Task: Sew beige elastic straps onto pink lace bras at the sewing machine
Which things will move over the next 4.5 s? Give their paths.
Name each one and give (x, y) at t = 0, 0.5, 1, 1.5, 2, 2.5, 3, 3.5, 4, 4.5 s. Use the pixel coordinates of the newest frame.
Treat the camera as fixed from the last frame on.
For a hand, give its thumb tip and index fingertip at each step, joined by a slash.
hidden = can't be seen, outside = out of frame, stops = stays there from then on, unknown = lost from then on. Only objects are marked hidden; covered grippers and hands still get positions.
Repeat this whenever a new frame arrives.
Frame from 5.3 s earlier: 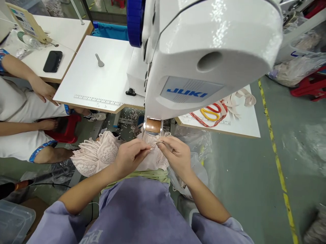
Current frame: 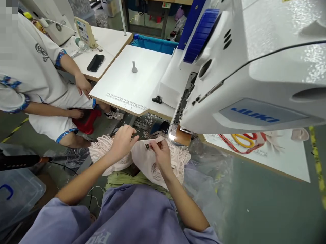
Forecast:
pink lace bra: (145, 157) (159, 158) (162, 159) (169, 154) (165, 154) (167, 152) (167, 155) (166, 154) (167, 157) (175, 166)
red and yellow scissors: (245, 137) (245, 137) (245, 137) (245, 137) (244, 156) (168, 162) (172, 169) (171, 166) (224, 151) (252, 134)
left hand: (140, 137)/(138, 138) (158, 148)/(155, 152) (157, 148)/(158, 152) (152, 139)/(147, 144) (155, 141)/(153, 147) (158, 148)/(158, 153) (161, 145)/(158, 151) (161, 144)/(158, 151) (157, 144)/(160, 143) (177, 160)/(170, 162)
right hand: (152, 141)/(153, 141) (157, 156)/(154, 155) (160, 149)/(158, 142) (215, 141)/(207, 131) (241, 164)/(245, 156) (167, 168)/(169, 158) (172, 179)/(175, 165) (171, 171)/(171, 162) (219, 153)/(224, 150) (176, 175)/(172, 155)

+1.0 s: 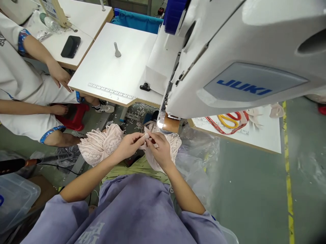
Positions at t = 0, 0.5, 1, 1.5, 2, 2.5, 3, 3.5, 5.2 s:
pink lace bra: (152, 149) (159, 143) (155, 144) (156, 142) (156, 144) (155, 144) (157, 146) (164, 154) (175, 135)
red and yellow scissors: (228, 119) (228, 119) (229, 137) (158, 151) (162, 158) (161, 155) (211, 134) (235, 116) (235, 116)
left hand: (146, 138)/(148, 142) (140, 129)/(137, 136) (143, 131)/(143, 138) (146, 138)/(148, 143) (149, 135)/(148, 142) (149, 134)/(148, 141) (145, 135)/(149, 133) (166, 149)/(160, 151) (164, 126)/(162, 124)
right hand: (150, 139)/(148, 132) (203, 125)/(195, 116) (226, 145)/(230, 137) (158, 157)/(159, 147) (163, 166)/(165, 153) (162, 159)/(162, 151) (207, 137)/(211, 133) (165, 163)/(161, 144) (179, 110)/(179, 114)

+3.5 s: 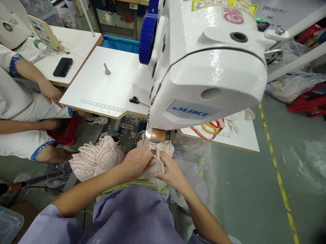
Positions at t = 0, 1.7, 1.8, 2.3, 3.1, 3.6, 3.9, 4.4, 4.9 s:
pink lace bra: (154, 165) (162, 145) (162, 145) (163, 145) (163, 147) (150, 154) (161, 156) (159, 157) (147, 173)
left hand: (154, 159)/(150, 162) (151, 138)/(150, 136) (151, 138)/(151, 135) (153, 142)/(154, 139) (153, 142)/(155, 141) (117, 138)/(116, 137) (163, 163)/(163, 147) (173, 164)/(171, 167) (148, 158)/(142, 165)
right hand: (155, 174)/(151, 155) (164, 122)/(164, 125) (163, 121)/(163, 125) (165, 121)/(165, 124) (169, 121)/(166, 121) (168, 163)/(171, 162) (180, 144)/(178, 146) (207, 103)/(215, 107) (182, 164)/(182, 169)

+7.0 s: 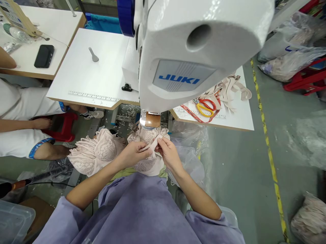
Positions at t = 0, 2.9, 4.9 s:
pink lace bra: (149, 161) (154, 139) (157, 135)
beige elastic strap: (154, 144) (165, 140) (165, 124)
left hand: (152, 151)/(141, 155) (152, 124)/(156, 121) (156, 137)/(156, 121)

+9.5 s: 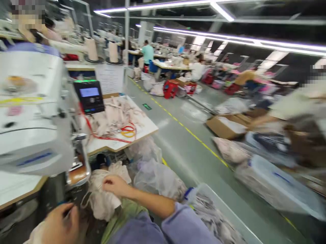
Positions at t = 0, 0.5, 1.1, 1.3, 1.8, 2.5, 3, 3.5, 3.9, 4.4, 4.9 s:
pink lace bra: (104, 195) (76, 210) (75, 213) (73, 206) (70, 212) (68, 211) (75, 209) (75, 208) (75, 207) (76, 203) (81, 202)
beige elastic strap: hidden hidden (79, 239) (75, 234) (85, 213) (84, 207) (91, 209) (88, 216) (88, 217) (89, 207) (92, 207)
left hand: (89, 207)/(85, 206) (77, 208)/(79, 201) (82, 213)/(88, 214) (71, 208)/(80, 207) (83, 211)/(87, 213) (80, 207)/(83, 201) (84, 212)/(87, 213) (84, 211)/(87, 213) (86, 209)/(87, 213) (82, 207)/(83, 214) (88, 208)/(91, 209)
right hand: (98, 189)/(99, 188) (83, 205)/(84, 205) (85, 218)/(84, 211) (96, 195)/(97, 196) (84, 205)/(90, 209) (87, 203)/(85, 205) (94, 207)/(94, 209) (91, 208)/(92, 208) (93, 207)/(95, 208) (99, 199)/(99, 193) (96, 206)/(97, 200)

